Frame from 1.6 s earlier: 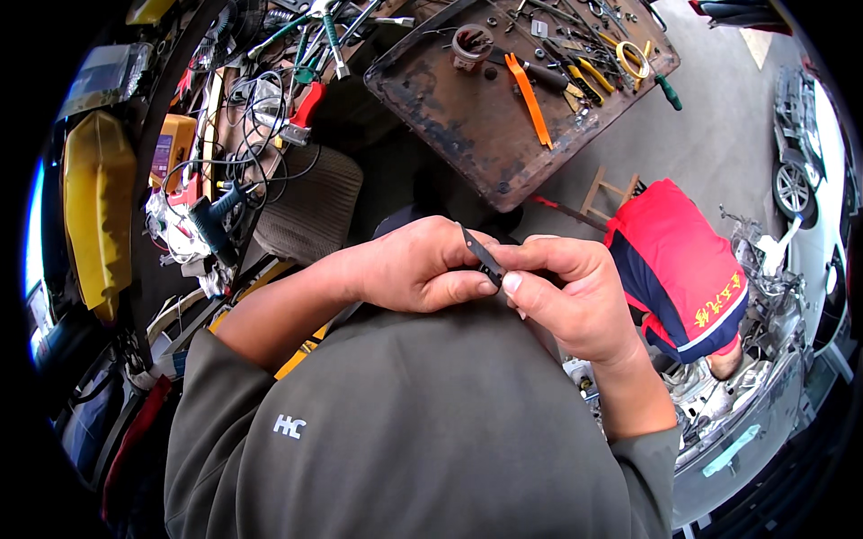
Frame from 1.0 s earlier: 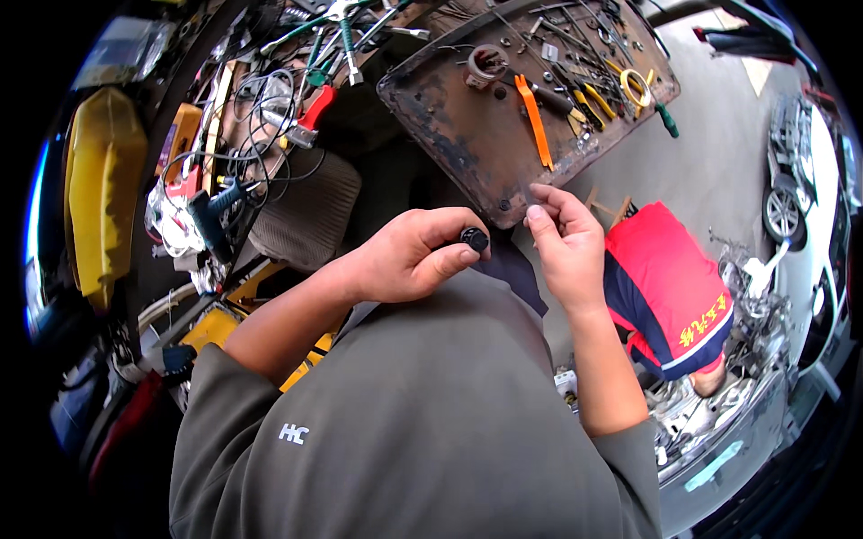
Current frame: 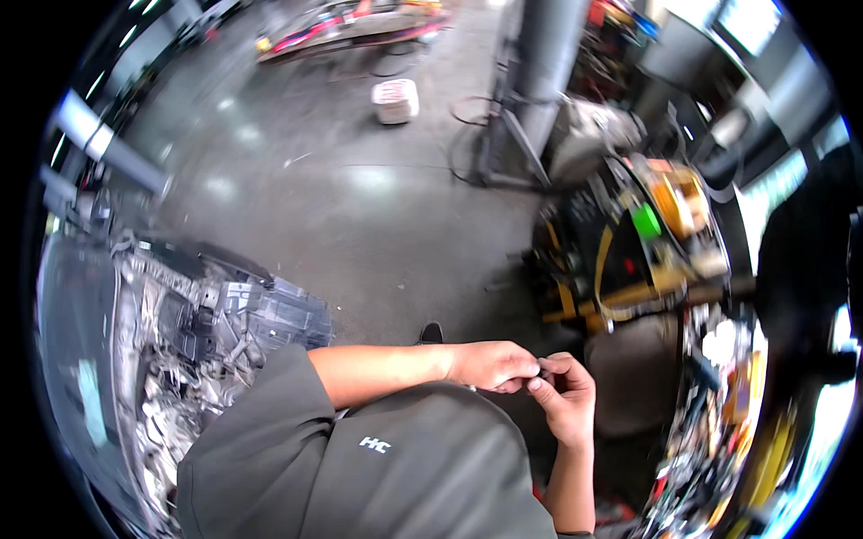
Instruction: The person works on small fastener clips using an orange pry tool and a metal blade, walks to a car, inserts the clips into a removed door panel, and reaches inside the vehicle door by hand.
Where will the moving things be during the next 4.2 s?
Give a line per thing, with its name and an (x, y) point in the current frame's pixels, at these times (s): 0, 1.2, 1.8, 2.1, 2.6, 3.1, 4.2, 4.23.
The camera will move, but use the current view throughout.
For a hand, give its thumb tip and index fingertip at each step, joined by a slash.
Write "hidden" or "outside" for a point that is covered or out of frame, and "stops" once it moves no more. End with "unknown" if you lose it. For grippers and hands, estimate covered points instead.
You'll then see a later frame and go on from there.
small black fastener clip: (542, 371) (244, 85) (217, 65) (202, 69) (211, 56) (213, 53) hidden hidden
left hand: (538, 370)/(524, 392) (245, 89)/(248, 89) (217, 68)/(218, 68) (202, 71)/(203, 70) (201, 67)/(202, 66) (200, 86)/(200, 86) (219, 32)/(220, 31) (220, 31)/(221, 31)
right hand: (529, 384)/(539, 371) (243, 80)/(242, 81) (217, 63)/(216, 63) (202, 66)/(201, 68) (210, 56)/(211, 56) (213, 53)/(214, 53) (241, 30)/(241, 30) (241, 30)/(242, 30)

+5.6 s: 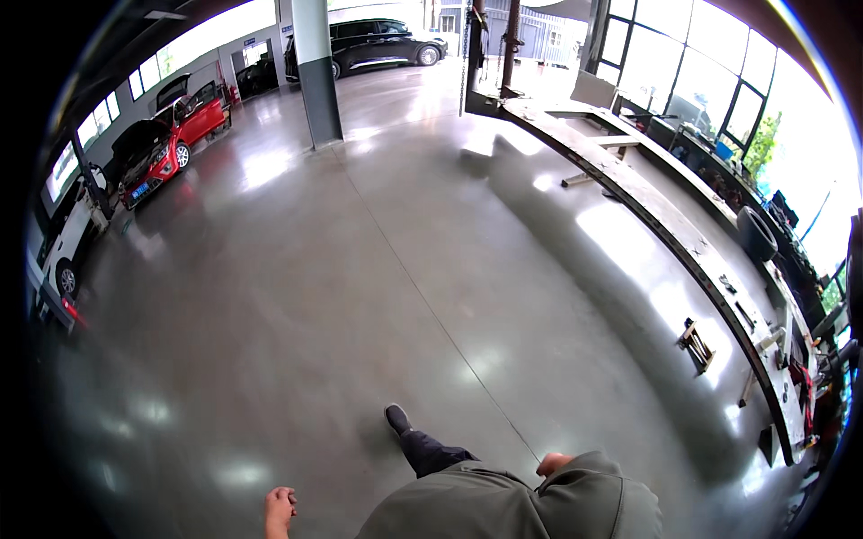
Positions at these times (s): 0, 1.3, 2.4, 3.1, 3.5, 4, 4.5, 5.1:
left hand: (286, 489)/(295, 494) (221, 223)/(221, 225) (235, 160)/(234, 162) (239, 126)/(240, 127) (243, 127)/(244, 129) (245, 112)/(245, 113) (252, 109)/(253, 110) (253, 97)/(253, 98)
right hand: (538, 471)/(543, 472) (287, 179)/(291, 182) (277, 124)/(279, 125) (276, 124)/(277, 124) (275, 105)/(276, 106) (276, 107)/(277, 108) (279, 92)/(279, 93) (279, 96)/(280, 97)

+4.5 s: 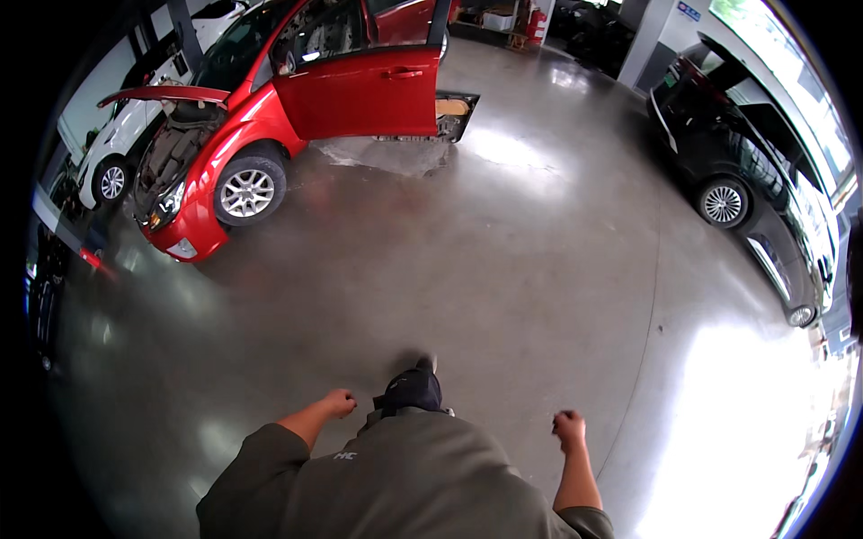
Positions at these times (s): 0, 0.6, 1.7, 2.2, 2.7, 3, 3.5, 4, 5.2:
small black fastener clip: hidden hidden hidden hidden hidden (442, 52) (422, 68) (441, 78) (451, 81)
gray car door trim panel: (452, 116) (452, 116) (452, 116) (452, 116) (429, 118) (437, 110) (436, 101) (450, 98) (459, 96)
left hand: (354, 404)/(356, 406) (463, 162)/(463, 167) (488, 62)/(487, 65) (464, 88)/(463, 89) (444, 106)/(444, 109) (450, 94)/(450, 97) (456, 71)/(456, 76) stops
right hand: (555, 416)/(555, 416) (568, 304)/(569, 307) (570, 110)/(571, 112) (525, 47)/(525, 47) (472, 40)/(472, 40) (443, 53)/(442, 53) (423, 67)/(422, 69) (441, 77)/(443, 80) (451, 79)/(452, 82)

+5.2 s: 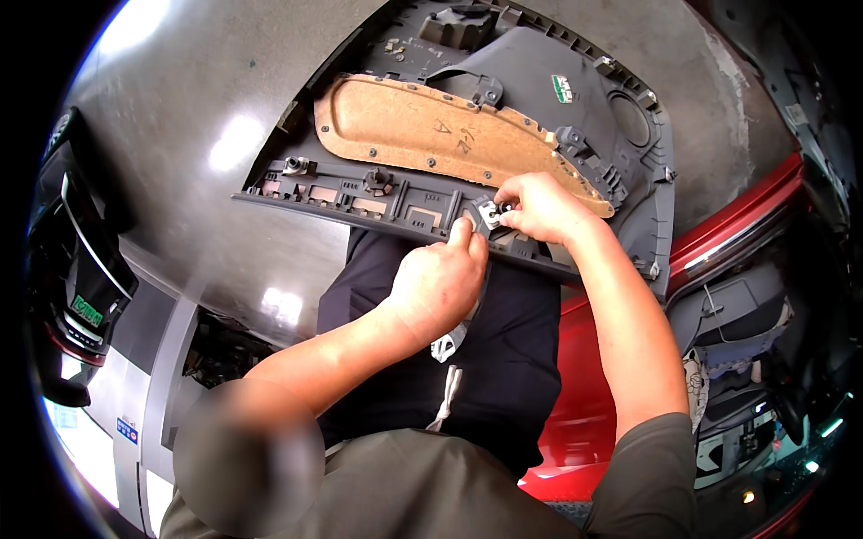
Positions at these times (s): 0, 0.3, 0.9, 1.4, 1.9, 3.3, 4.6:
small black fastener clip: (506, 208) (506, 210) (509, 213) (505, 213) (506, 217) (496, 223) (493, 218)
right hand: (505, 221)/(501, 202) (508, 221)/(504, 204) (507, 223)/(504, 207) (507, 224)/(502, 207) (509, 227)/(504, 219) (498, 229)/(495, 223) (546, 289)/(557, 274)

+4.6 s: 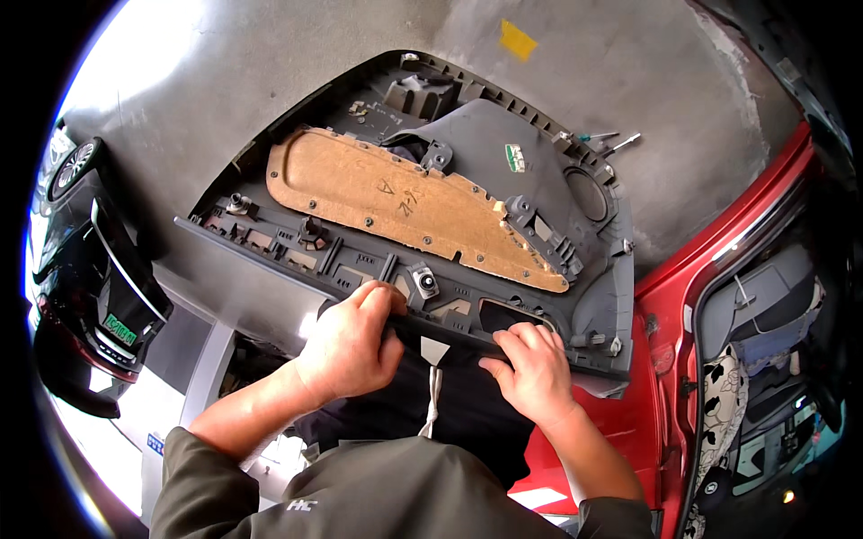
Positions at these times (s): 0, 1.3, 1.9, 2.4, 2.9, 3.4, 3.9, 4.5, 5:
small black fastener clip: hidden hidden (581, 236) (605, 241) (634, 180) (620, 165) stops
gray car door trim panel: (429, 209) (474, 200) (474, 200) (474, 200) (471, 204) (462, 205) (455, 205) (451, 207) (448, 209)
left hand: (378, 340)/(391, 314) (524, 223)/(533, 207) (510, 241)/(529, 231) (513, 251)/(534, 229) (511, 341)/(520, 311) (496, 326)/(508, 321) stops
right hand: (487, 365)/(500, 348) (505, 260)/(524, 225) (589, 250)/(593, 222) (607, 249)/(609, 228) (626, 181)/(629, 173) (616, 168)/(616, 160) stops

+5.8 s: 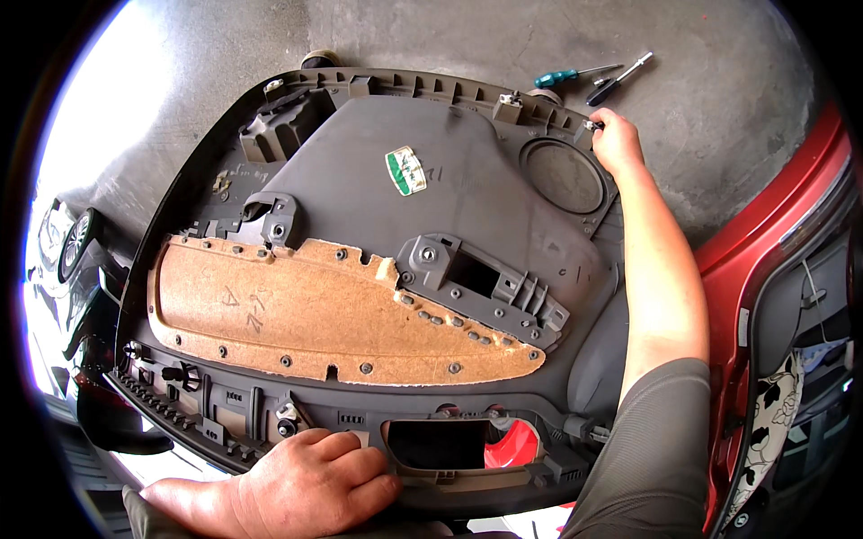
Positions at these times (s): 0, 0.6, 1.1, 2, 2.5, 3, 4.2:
small black fastener clip: (599, 125) (600, 128) (598, 126) (594, 127) (582, 133) (582, 133) hidden
small black fastener clip: hidden hidden hidden hidden (202, 342) (180, 215) (306, 100)
gray car door trim panel: (383, 259) (384, 259) (382, 258) (378, 260) (391, 274) (391, 274) (414, 306)
left hand: (367, 500)/(391, 488) (366, 500)/(389, 487) (364, 501)/(389, 487) (362, 502)/(385, 489) (198, 368)/(204, 317) (160, 221)/(179, 184) (164, 277)/(187, 239)
right hand: (600, 129)/(593, 118) (593, 132)/(596, 119) (593, 130)/(597, 121) (594, 136)/(602, 120) (467, 123)/(464, 99) (181, 223)/(179, 200) (299, 99)/(306, 95)

